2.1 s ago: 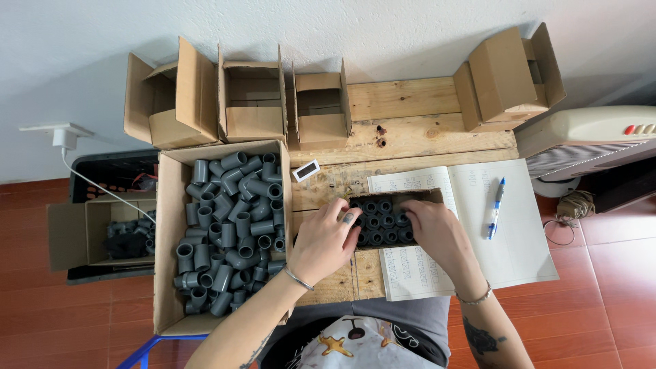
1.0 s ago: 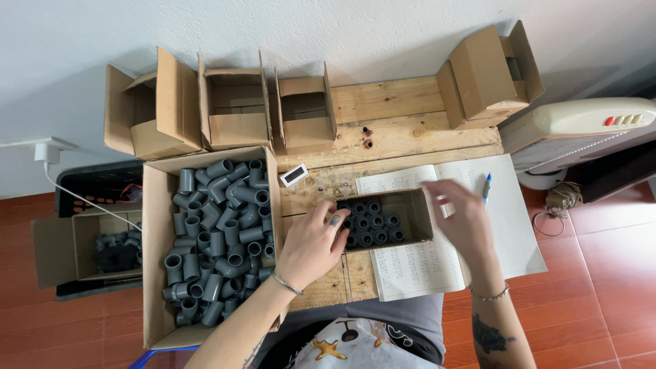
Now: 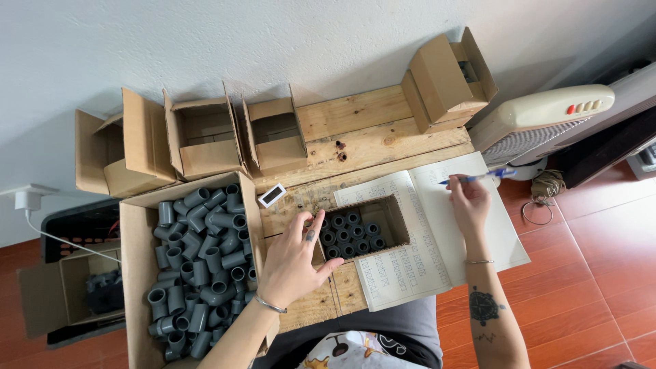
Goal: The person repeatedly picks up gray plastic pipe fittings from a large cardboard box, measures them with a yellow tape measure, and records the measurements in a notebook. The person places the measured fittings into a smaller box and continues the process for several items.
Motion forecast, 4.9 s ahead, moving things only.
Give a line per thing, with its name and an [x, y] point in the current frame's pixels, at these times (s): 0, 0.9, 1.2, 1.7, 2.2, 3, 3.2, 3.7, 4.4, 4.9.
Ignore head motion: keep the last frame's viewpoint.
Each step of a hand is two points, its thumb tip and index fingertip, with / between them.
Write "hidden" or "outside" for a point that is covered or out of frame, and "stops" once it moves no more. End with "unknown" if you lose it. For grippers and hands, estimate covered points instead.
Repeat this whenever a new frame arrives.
blue and white pen: [478, 177] [483, 196] [467, 210] stops
left hand: [341, 260]/[323, 212] [342, 259]/[323, 212] [342, 260]/[323, 212] [340, 264]/[323, 213] [229, 347]/[225, 347] outside outside outside outside [220, 309]/[222, 309]
right hand: [452, 178]/[450, 176] [464, 183]/[465, 177] [479, 201]/[466, 187] [455, 201]/[448, 188] [374, 211]/[365, 205] [378, 208]/[367, 204] [379, 208]/[367, 204] [378, 209]/[367, 205] [382, 209]/[370, 205] [390, 222]/[380, 220]

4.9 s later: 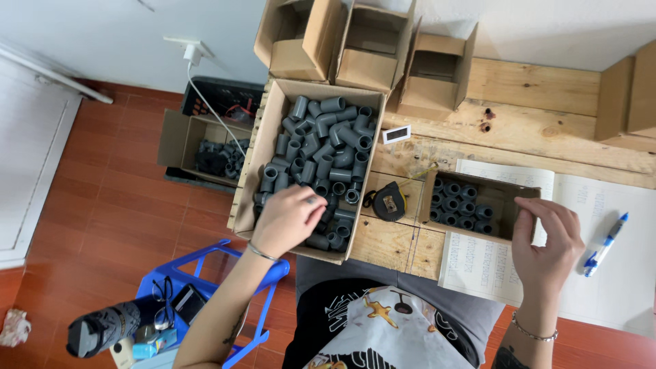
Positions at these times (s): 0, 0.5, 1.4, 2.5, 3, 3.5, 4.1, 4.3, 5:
yellow and black tape measure: [388, 202] [388, 202] [388, 202] [445, 194] [441, 199] [443, 200] [443, 199] [443, 200] [449, 202]
gray plastic pipe fitting: hidden [345, 214] [413, 188] [516, 168] [505, 162] [508, 162] [508, 162] [508, 162] [513, 160]
left hand: [322, 206]/[323, 206] [332, 217]/[333, 226] [397, 189]/[402, 179] [458, 223]/[466, 176] [449, 227]/[465, 184] [452, 225]/[468, 188] [450, 226]/[468, 188] [449, 225]/[469, 187] [454, 230]/[475, 183]
right hand: [528, 209]/[519, 201] [522, 210]/[514, 202] [425, 189]/[417, 174] [499, 170]/[519, 142] [488, 168]/[515, 151] [498, 170]/[515, 149] [498, 170]/[516, 149] [498, 171]/[516, 149] [506, 169]/[515, 144]

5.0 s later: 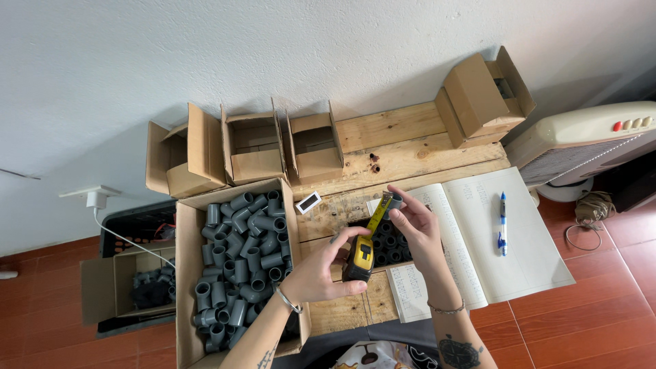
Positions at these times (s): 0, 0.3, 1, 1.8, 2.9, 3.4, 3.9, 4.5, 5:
right hand: [391, 211]/[390, 187] [393, 211]/[389, 188] [393, 211]/[387, 190] [398, 209]/[388, 196] [409, 204]/[387, 201] [409, 204]/[388, 202] [409, 204]/[387, 202] [395, 213]/[399, 197] [391, 217]/[401, 198]

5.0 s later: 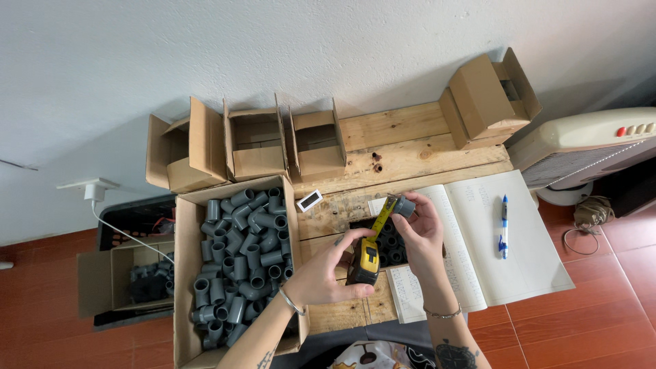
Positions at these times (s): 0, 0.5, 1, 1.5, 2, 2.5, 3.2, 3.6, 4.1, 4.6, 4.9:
yellow and black tape measure: [365, 261] [365, 262] [365, 262] [365, 263] [366, 265] [366, 265] [366, 264] [366, 264] [366, 264] [328, 229] [334, 251]
left hand: [374, 291]/[376, 235] [374, 292]/[376, 236] [373, 292]/[376, 237] [373, 291]/[376, 237] [372, 296]/[377, 240] [374, 295]/[379, 239] [375, 294]/[379, 239] [375, 294]/[379, 239] [375, 294]/[379, 239] [340, 243]/[326, 205] [337, 267]/[328, 232]
right hand: [395, 216]/[405, 198] [395, 216]/[404, 197] [395, 217]/[404, 198] [395, 217]/[404, 198] [408, 211]/[408, 193] [396, 218]/[399, 192] [397, 220]/[399, 195] [397, 220]/[398, 194] [397, 221]/[398, 194] [407, 212]/[420, 197] [415, 219]/[414, 203]

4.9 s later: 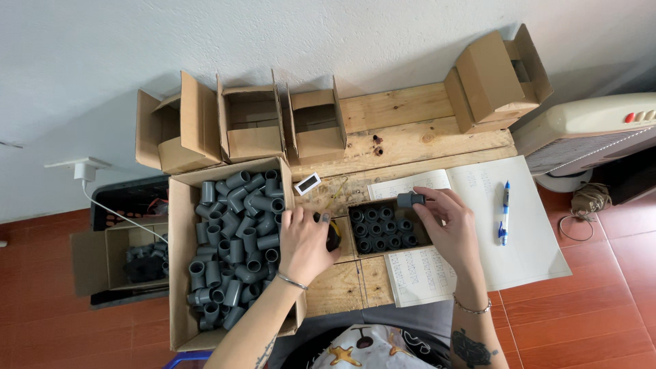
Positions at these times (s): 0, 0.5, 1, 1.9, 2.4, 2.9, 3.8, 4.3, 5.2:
gray plastic pipe fitting: [411, 200] [402, 209] stops
left hand: [335, 251]/[326, 216] [342, 262]/[333, 222] [347, 260]/[335, 220] outside outside outside outside outside outside
right hand: [417, 205]/[417, 188] [411, 212]/[399, 206] [411, 212]/[399, 207] [400, 216]/[388, 212] [416, 215]/[401, 213] [419, 217]/[403, 212] [423, 216]/[408, 208] [417, 214]/[404, 209] [418, 213]/[405, 210]

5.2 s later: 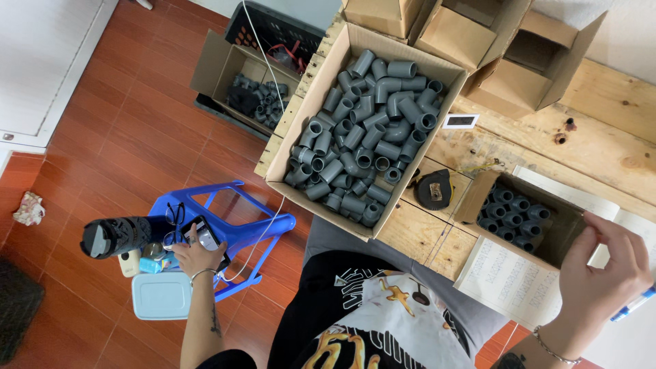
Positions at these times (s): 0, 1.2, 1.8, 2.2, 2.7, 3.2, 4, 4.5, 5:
blue and white pen: [633, 304] outside outside outside outside outside outside stops
left hand: [228, 243]/[192, 224] [450, 201]/[462, 184] [445, 198]/[459, 187] [446, 197]/[458, 186] [444, 197]/[457, 187] [443, 200]/[455, 188] [439, 203]/[449, 193] [437, 203]/[448, 193] [399, 180]/[417, 170]
right hand: [600, 228]/[588, 215] outside outside outside outside outside outside [576, 233]/[566, 223] [557, 230]/[546, 220]

